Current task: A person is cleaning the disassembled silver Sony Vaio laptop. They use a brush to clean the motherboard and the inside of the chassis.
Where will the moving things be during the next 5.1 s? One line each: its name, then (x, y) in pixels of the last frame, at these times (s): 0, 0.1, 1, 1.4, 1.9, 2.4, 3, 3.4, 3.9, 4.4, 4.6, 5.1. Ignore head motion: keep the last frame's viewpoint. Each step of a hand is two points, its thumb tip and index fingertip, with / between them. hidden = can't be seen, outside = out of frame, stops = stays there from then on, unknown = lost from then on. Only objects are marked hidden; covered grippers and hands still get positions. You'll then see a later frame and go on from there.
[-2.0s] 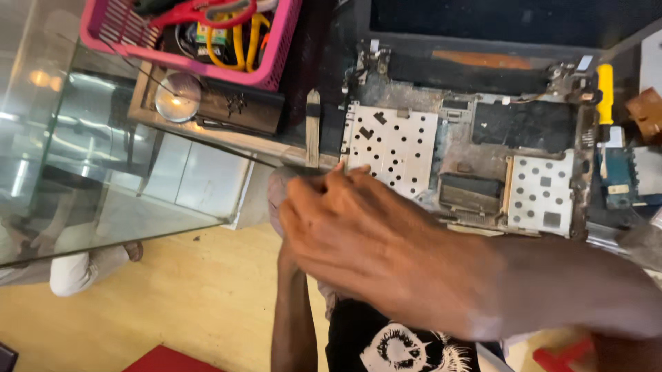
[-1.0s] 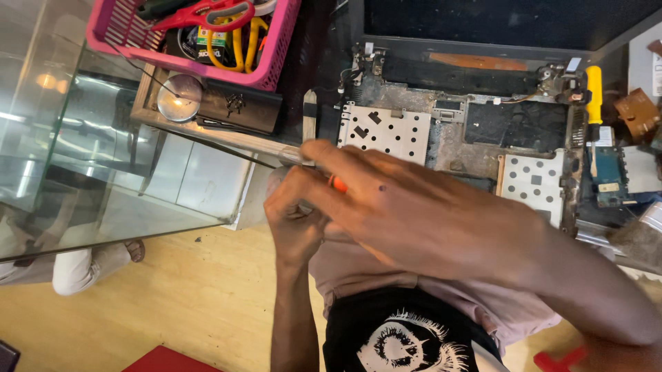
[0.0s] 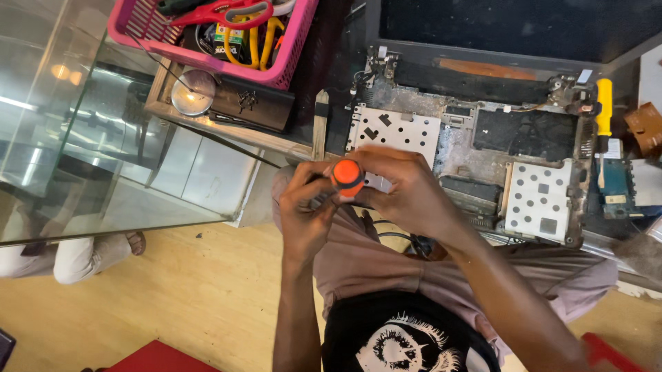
orange and black screwdriver: (348, 180) (345, 181) (452, 123) (484, 128) (459, 158) (438, 185) (431, 198) (427, 197) (422, 196) (432, 164) (422, 166) (448, 152)
disassembled laptop chassis with screen: (467, 118) (467, 118) (467, 118) (467, 118) (467, 118) (467, 118) (467, 118) (467, 118) (467, 118) (476, 108) (481, 94) (485, 73)
left hand: (352, 195)/(348, 195) (354, 198)/(343, 196) (367, 202)/(366, 190) (384, 199)/(381, 196) (395, 195)/(402, 192) (409, 207)/(418, 202) (407, 207)/(412, 208) (406, 210)/(410, 203) (401, 216)/(399, 187) (378, 192)/(392, 179) (392, 187)/(399, 173) (412, 184)/(418, 142)
right hand: (342, 202)/(330, 174) (335, 204)/(327, 178) (412, 165)/(416, 139) (442, 159)/(452, 138) (426, 190)/(431, 171) (424, 201)/(434, 185) (420, 235)/(425, 187) (419, 215)/(430, 189) (461, 211)/(423, 188) (484, 194)/(426, 190) (473, 187)/(421, 197) (502, 193)/(414, 159)

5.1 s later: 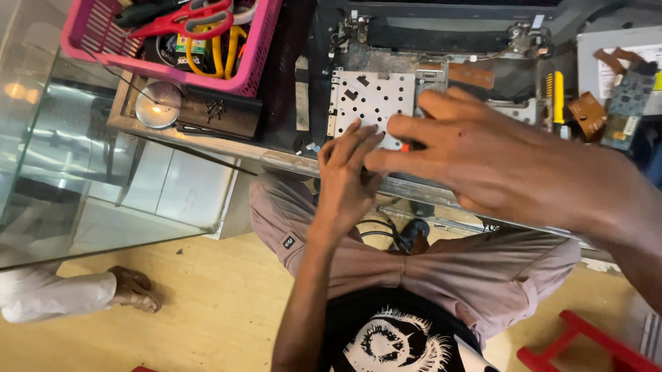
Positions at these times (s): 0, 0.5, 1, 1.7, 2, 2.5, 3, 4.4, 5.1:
orange and black screwdriver: (405, 148) (422, 113) (404, 115) (407, 119) (424, 121) (423, 114) (413, 120) (390, 116) (526, 100)
left hand: (380, 182)/(382, 141) (405, 153)/(403, 149) (407, 154)/(398, 151) (394, 157)/(382, 155) (393, 155)/(385, 153) (401, 154)/(384, 154) (400, 155)/(391, 146) (402, 153)/(394, 150) (416, 160)/(419, 152)
right hand: (457, 183)/(374, 156) (414, 148)/(406, 75) (412, 122)/(399, 103) (403, 147)/(401, 137) (408, 150)/(419, 119) (402, 149)/(410, 121) (395, 157)/(392, 123) (394, 148)/(397, 125) (469, 120)/(480, 106)

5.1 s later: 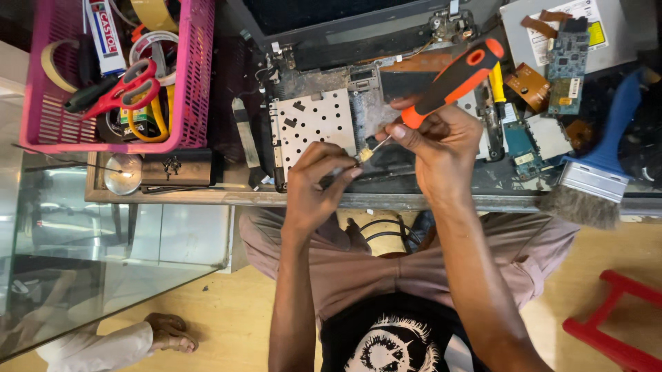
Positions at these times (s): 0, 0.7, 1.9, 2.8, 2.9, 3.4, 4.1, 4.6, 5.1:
orange and black screwdriver: (437, 97) (291, 81) (94, 56) (110, 16) (106, 17) outside outside outside outside
disassembled laptop chassis with screen: (372, 81) (372, 81) (372, 81) (372, 81) (372, 81) (376, 67) (372, 74) (365, 71) (372, 74)
left hand: (357, 174)/(358, 167) (336, 172)/(328, 159) (321, 181)/(323, 158) (283, 178)/(294, 168) (270, 165)/(268, 152) (270, 135)/(261, 122) (269, 135)/(261, 118) (264, 125)/(258, 113) (277, 130)/(267, 118)
right hand: (388, 130)/(397, 112) (363, 108)/(371, 89) (270, 92)/(264, 104) (274, 59)/(279, 51) (271, 61)/(276, 55) (298, 53)/(296, 48) outside outside outside

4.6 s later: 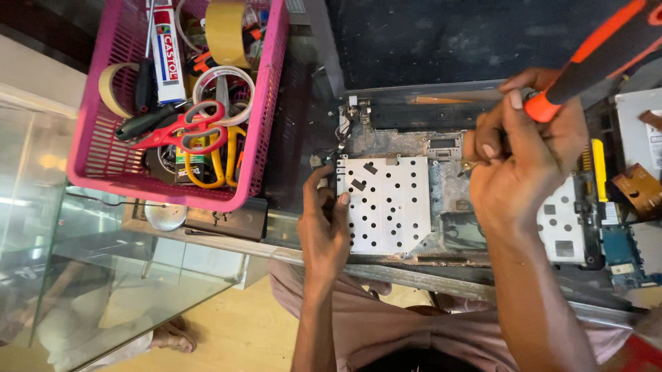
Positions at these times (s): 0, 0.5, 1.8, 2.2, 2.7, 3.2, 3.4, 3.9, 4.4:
orange and black screwdriver: (569, 81) hidden outside outside stops
disassembled laptop chassis with screen: (455, 145) (462, 149) (465, 151) (550, 122) (573, 123) (475, 102) (463, 108) (448, 47) (447, 74)
left hand: (344, 200)/(331, 176) (353, 201)/(340, 183) (331, 125)/(308, 98) (444, 19)/outside outside (350, 18)/(387, 18) (338, 60)/(343, 43) (439, 129)/(435, 114) (360, 101)/(372, 94)
right hand: (512, 100)/(512, 103) (561, 120)/(540, 107) (602, 225)/(627, 228) outside outside (606, 248)/(613, 236) (607, 250)/(612, 236) (649, 283)/outside (644, 285)/outside

